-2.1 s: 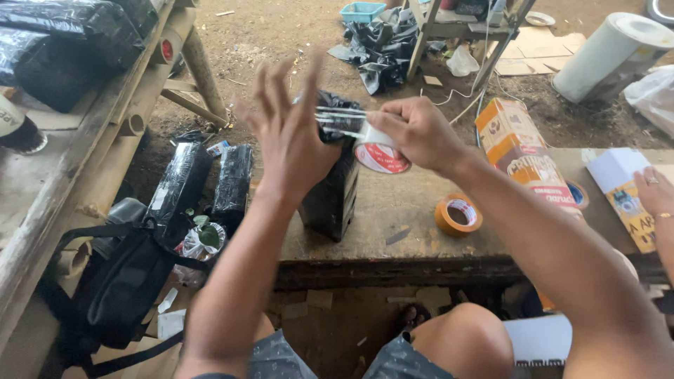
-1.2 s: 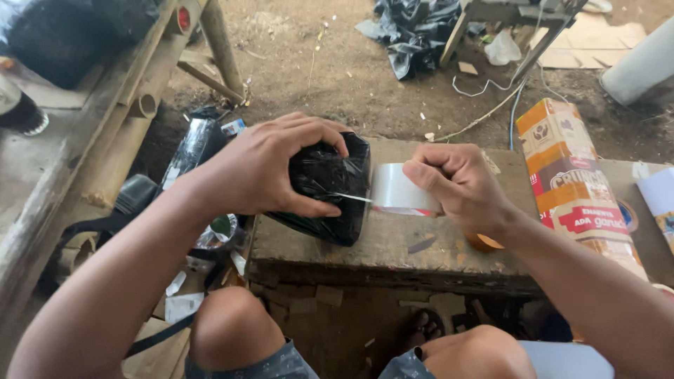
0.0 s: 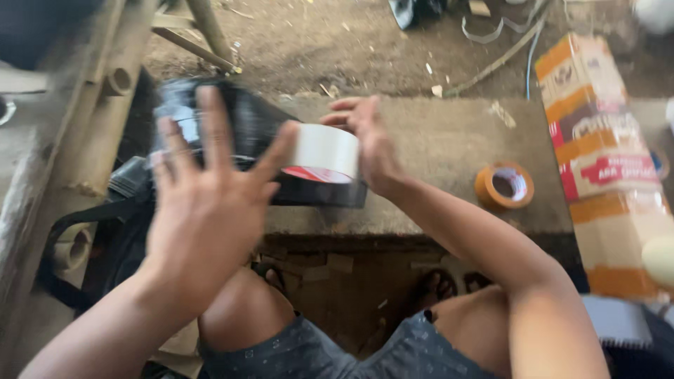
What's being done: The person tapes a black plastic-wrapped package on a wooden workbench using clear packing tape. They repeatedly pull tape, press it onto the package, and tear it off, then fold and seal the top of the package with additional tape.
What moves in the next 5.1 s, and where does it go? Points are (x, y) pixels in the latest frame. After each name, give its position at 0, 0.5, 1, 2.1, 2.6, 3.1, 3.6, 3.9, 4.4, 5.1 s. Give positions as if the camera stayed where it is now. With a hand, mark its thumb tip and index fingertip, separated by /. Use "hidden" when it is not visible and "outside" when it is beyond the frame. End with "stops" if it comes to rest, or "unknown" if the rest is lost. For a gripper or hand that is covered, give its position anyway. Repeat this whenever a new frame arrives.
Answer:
long black plastic-wrapped package: (258, 147) (242, 178) (324, 183) (324, 184) (329, 185) (335, 189) (337, 185) (340, 189) (352, 198) (352, 199)
clear tape roll with red core: (321, 154) (222, 151) (267, 167) (323, 159) (297, 142) (329, 166) (340, 160) (382, 170) (452, 202) (469, 207)
left hand: (277, 188)/(292, 123) (224, 224)/(183, 137) (267, 216)/(238, 155) (246, 147)/(249, 152) (241, 148)/(248, 156) (257, 157)/(252, 161) (261, 154)/(255, 158) (261, 159)/(257, 162) (274, 167)/(269, 171) (272, 168)/(265, 171)
right hand: (370, 104)/(336, 121) (352, 138)/(329, 144) (425, 166)/(427, 149) (330, 169)/(341, 155) (301, 158)/(311, 138) (340, 189)/(344, 162) (351, 176)/(354, 156) (383, 191)/(387, 171) (454, 208)/(462, 200) (469, 194)/(479, 207)

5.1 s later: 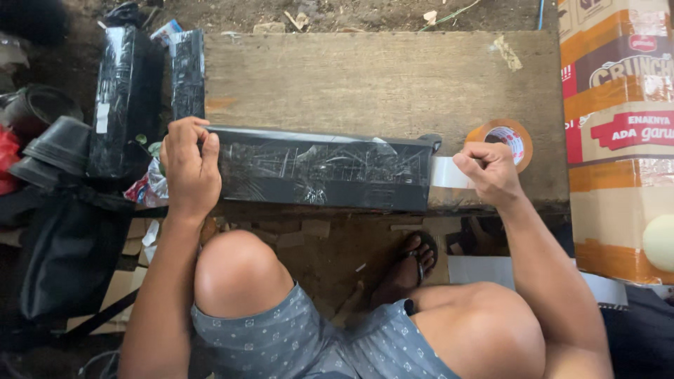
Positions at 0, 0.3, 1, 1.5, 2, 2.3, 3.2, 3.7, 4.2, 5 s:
long black plastic-wrapped package: (318, 168) (319, 167) (307, 147) (318, 172) (251, 153) (239, 129) (253, 160) (257, 222) (280, 206) (229, 199)
clear tape roll with red core: (455, 173) (450, 163) (436, 152) (470, 153) (257, 3) outside (325, 87) (393, 228) (387, 254) (354, 211)
left hand: (214, 136)/(206, 141) (219, 134)/(207, 127) (408, 206)/(418, 128) (393, 211)/(435, 98) (202, 133)/outside (256, 91)/outside (251, 70)/outside (300, 207)/(314, 158) (286, 249)/(294, 171) (273, 253)/(209, 109)
right hand: (456, 158)/(466, 173) (436, 162)/(438, 166) (423, 149)/(428, 145) (456, 135)/(459, 140) outside outside outside/(311, 66) (406, 207)/(414, 234) (402, 232)/(407, 258) (375, 175)/(381, 204)

